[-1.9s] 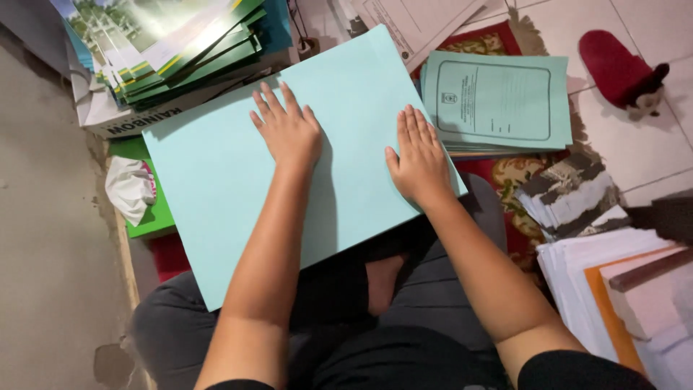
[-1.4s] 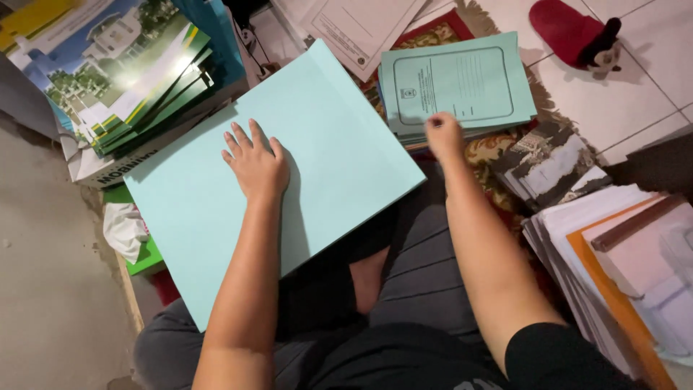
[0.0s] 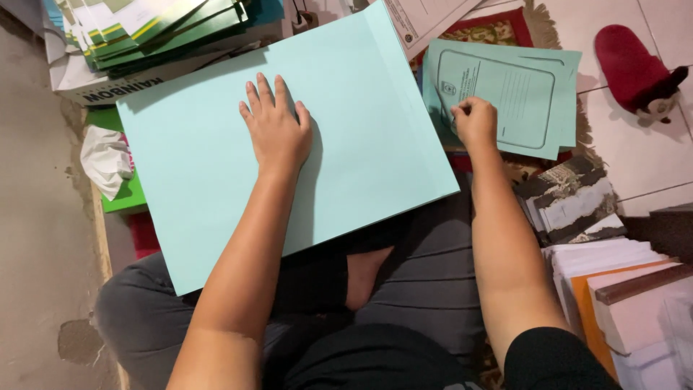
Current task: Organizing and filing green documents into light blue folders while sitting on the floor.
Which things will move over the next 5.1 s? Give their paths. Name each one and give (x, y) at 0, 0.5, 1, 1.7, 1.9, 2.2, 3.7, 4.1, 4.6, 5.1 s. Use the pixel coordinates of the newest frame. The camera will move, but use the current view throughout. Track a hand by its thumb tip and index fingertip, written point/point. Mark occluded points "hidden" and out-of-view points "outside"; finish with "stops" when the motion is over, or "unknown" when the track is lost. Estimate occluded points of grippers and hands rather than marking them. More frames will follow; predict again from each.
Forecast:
light green printed folder: (500, 100) (569, 51) (361, 99) (354, 119) (352, 123) (350, 128) (347, 118) (258, 169) (301, 145) (304, 146)
left hand: (300, 106)/(278, 80) (436, 170)/(419, 98) (220, 152)/(235, 137) (292, 158)/(281, 123) (296, 160)/(281, 120) (301, 170)/(276, 112) (307, 170)/(287, 122) (121, 158)/(84, 110) (296, 110)/(292, 80) (288, 107)/(281, 86)
right hand: (453, 111)/(458, 110) (555, 102)/(543, 114) (485, 134)/(526, 90) (417, 165)/(428, 117) (417, 168)/(427, 121) (416, 171)/(424, 120) (343, 153)/(343, 124) (290, 178)/(286, 159) (298, 177)/(292, 157) (355, 142)/(376, 106)

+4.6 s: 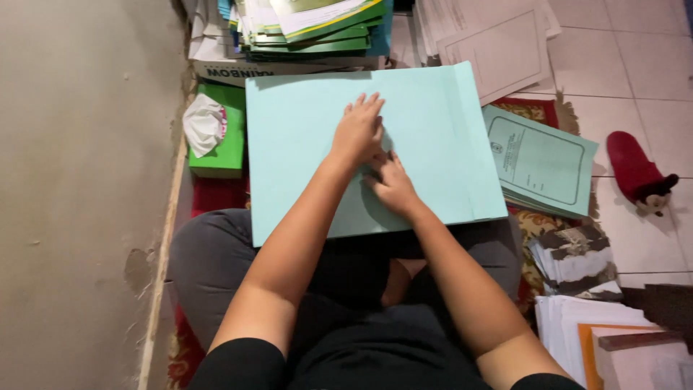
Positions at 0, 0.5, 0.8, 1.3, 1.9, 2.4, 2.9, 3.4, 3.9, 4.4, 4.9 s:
light green printed folder: (375, 152) (371, 155) (369, 154) (357, 156) (357, 160) (357, 160) (361, 153) (360, 160) (372, 158) stops
left hand: (379, 124)/(383, 100) (370, 121)/(368, 104) (373, 119)/(370, 103) (370, 120)/(368, 103) (372, 126)/(366, 106) (373, 130)/(363, 108) (379, 123)/(365, 98) (374, 126)/(358, 97) (372, 123)/(358, 101) (382, 205)/(368, 175) (368, 98)/(351, 84)
right hand: (362, 178)/(360, 161) (412, 164)/(434, 141) (458, 177)/(473, 151) (471, 201)/(469, 165) (437, 136)/(443, 113) (438, 124)/(444, 101) (455, 180)/(462, 152) (432, 83)/(438, 62) (444, 144)/(459, 121) (439, 144)/(455, 121) (446, 148)/(463, 125)

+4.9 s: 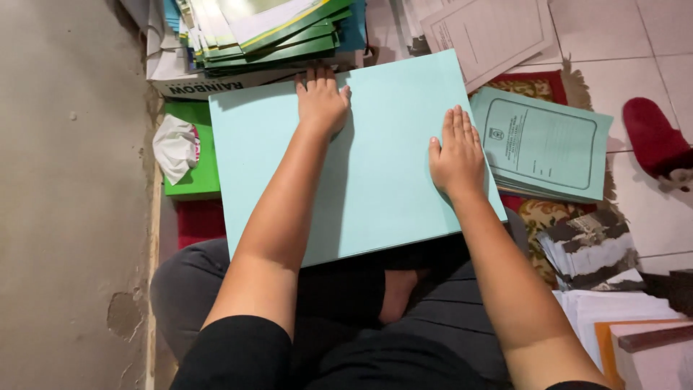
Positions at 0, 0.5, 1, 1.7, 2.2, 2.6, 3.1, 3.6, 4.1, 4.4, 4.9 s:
light green printed folder: (541, 143) (541, 143) (541, 143) (541, 143) (544, 142) (562, 123) (512, 136) (410, 105) (407, 140) stops
left hand: (345, 87)/(325, 72) (362, 162)/(347, 132) (369, 147)/(345, 128) (369, 156)/(343, 137) (366, 154)/(342, 136) (372, 154)/(352, 134) (450, 195)/(456, 183) (331, 136)/(313, 104) (353, 169)/(345, 135) (357, 176)/(346, 133) (357, 179)/(345, 133)
right hand: (435, 140)/(453, 111) (429, 139)/(446, 111) (463, 188)/(466, 161) (483, 164)/(482, 161) (476, 161)/(479, 162) (563, 138)/(564, 139) (424, 280)/(432, 250) (465, 164)/(472, 142) (456, 179)/(473, 140) (456, 177)/(474, 134) (456, 169)/(473, 138)

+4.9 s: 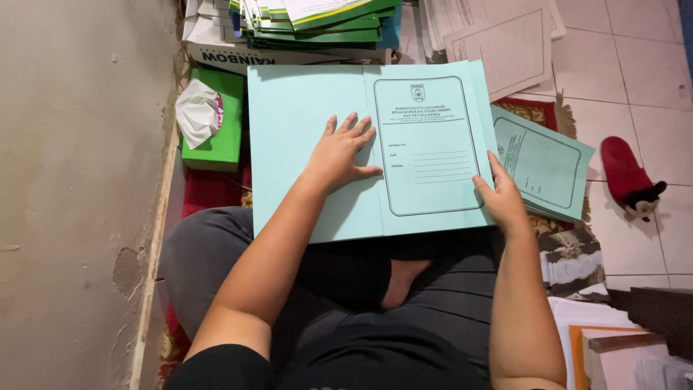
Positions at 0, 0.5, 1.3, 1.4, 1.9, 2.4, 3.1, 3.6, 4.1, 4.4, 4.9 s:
light green printed folder: (431, 147) (428, 148) (383, 153) (378, 155) (389, 151) (386, 152) (377, 153) (375, 152) (371, 148) (371, 153) (380, 152)
left hand: (382, 173)/(375, 129) (381, 173)/(375, 131) (321, 102)/(329, 77) (255, 98)/(265, 52) (396, 122)/(399, 96) (390, 119)/(390, 99) (391, 121)/(387, 98) (400, 124)/(384, 94) stops
right hand: (475, 177)/(491, 152) (466, 174)/(474, 148) (381, 178)/(375, 151) (382, 175)/(374, 154) (387, 173)/(381, 163) (433, 140)/(447, 121) (451, 161)/(472, 138) (441, 109)/(457, 85) (461, 170)/(473, 142) (452, 81)/(464, 55) (456, 141)/(477, 118)

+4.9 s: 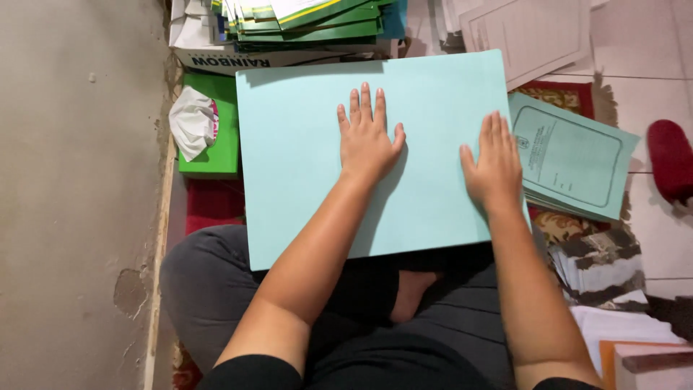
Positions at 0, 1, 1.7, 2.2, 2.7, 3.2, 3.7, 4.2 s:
light green printed folder: (379, 158) (381, 162) (380, 168) (378, 165) (373, 172) (377, 166) (374, 159) (369, 164)
left hand: (399, 127)/(379, 92) (385, 78)/(366, 72) (359, 131)/(354, 103) (349, 135)/(343, 107) (355, 143)/(343, 113) (387, 202)/(386, 169) (381, 99)/(363, 73) (378, 104)/(362, 75)
right hand: (462, 147)/(487, 119) (468, 170)/(495, 139) (404, 206)/(412, 164) (343, 96)/(351, 66) (450, 128)/(469, 103) (460, 174)/(474, 143) (456, 169)/(473, 137) (447, 92)/(463, 61)

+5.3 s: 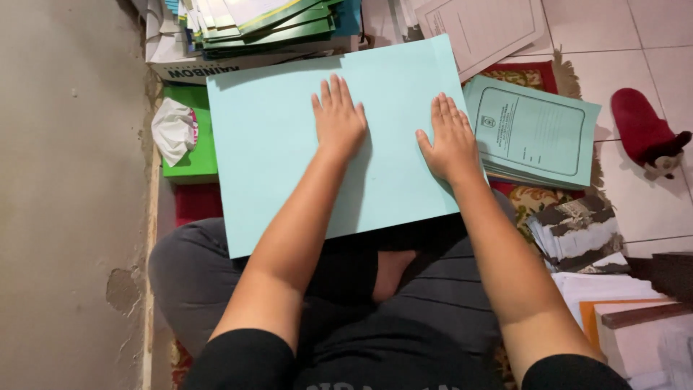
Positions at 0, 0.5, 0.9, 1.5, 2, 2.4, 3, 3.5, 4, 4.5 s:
left hand: (361, 106)/(342, 83) (360, 110)/(344, 87) (357, 117)/(345, 90) (348, 121)/(340, 94) stops
right hand: (417, 130)/(435, 101) (417, 135)/(435, 106) (448, 156)/(458, 128) (460, 157)/(461, 155) (469, 153)/(473, 150) (468, 153)/(472, 153) (466, 139)/(472, 139) (461, 157)/(465, 155) (464, 148)/(463, 146) (479, 139)/(482, 140)

